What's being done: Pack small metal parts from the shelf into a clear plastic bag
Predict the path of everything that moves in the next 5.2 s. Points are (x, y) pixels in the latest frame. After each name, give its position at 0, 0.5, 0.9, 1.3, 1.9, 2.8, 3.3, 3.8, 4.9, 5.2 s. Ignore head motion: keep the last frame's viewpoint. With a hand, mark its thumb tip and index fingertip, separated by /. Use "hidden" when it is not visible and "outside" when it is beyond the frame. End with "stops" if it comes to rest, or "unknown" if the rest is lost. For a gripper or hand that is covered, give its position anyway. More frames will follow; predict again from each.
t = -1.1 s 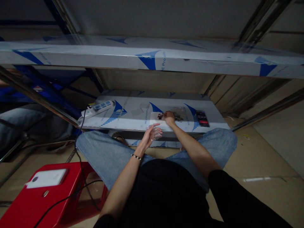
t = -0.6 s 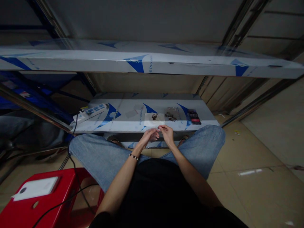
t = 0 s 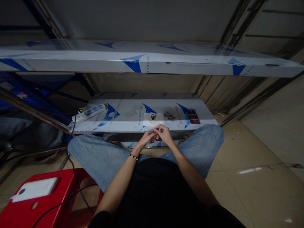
small clear plastic bag: (154, 137) (152, 135) (149, 135) (148, 134) (149, 135) (154, 137) (153, 137) (152, 137) (149, 137) (154, 137)
small metal part: hidden hidden hidden (156, 116) (161, 112) (155, 132) hidden hidden hidden hidden
small metal part: hidden hidden hidden hidden hidden hidden hidden hidden (156, 117) (156, 129)
left hand: (158, 133)/(158, 135) (152, 127)/(156, 129) (147, 126)/(153, 128) (146, 126)/(152, 128) (148, 126)/(154, 128) (159, 135)/(158, 135) (158, 134)/(158, 134) (155, 130)/(157, 131) (154, 130)/(154, 133) (158, 135)/(158, 137)
right hand: (155, 129)/(154, 130) (162, 118)/(160, 118) (159, 115)/(157, 113) (158, 115)/(157, 115) (161, 112)/(160, 112) (155, 131)/(154, 131) (155, 130)/(154, 131) (163, 124)/(161, 123) (157, 119)/(155, 117) (157, 129)/(156, 129)

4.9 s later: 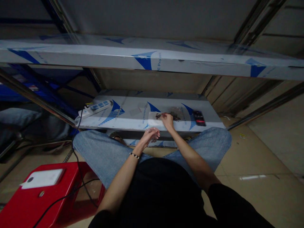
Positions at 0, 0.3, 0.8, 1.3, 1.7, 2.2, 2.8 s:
small clear plastic bag: (153, 136) (158, 137) (158, 136) (161, 133) (159, 133) (159, 132) (160, 136)
small metal part: (161, 116) (161, 129) (159, 131) hidden hidden hidden hidden
left hand: (158, 130)/(159, 132) (163, 135)/(162, 136) (163, 135)/(162, 137) (163, 136)/(164, 134) (158, 127)/(158, 130) (157, 127)/(156, 129) (161, 130)/(159, 133)
right hand: (162, 118)/(160, 116) (161, 129)/(161, 128) (159, 131)/(158, 131) (164, 128)/(164, 125) (161, 128)/(162, 129) (162, 127)/(163, 130) (159, 129)/(161, 132)

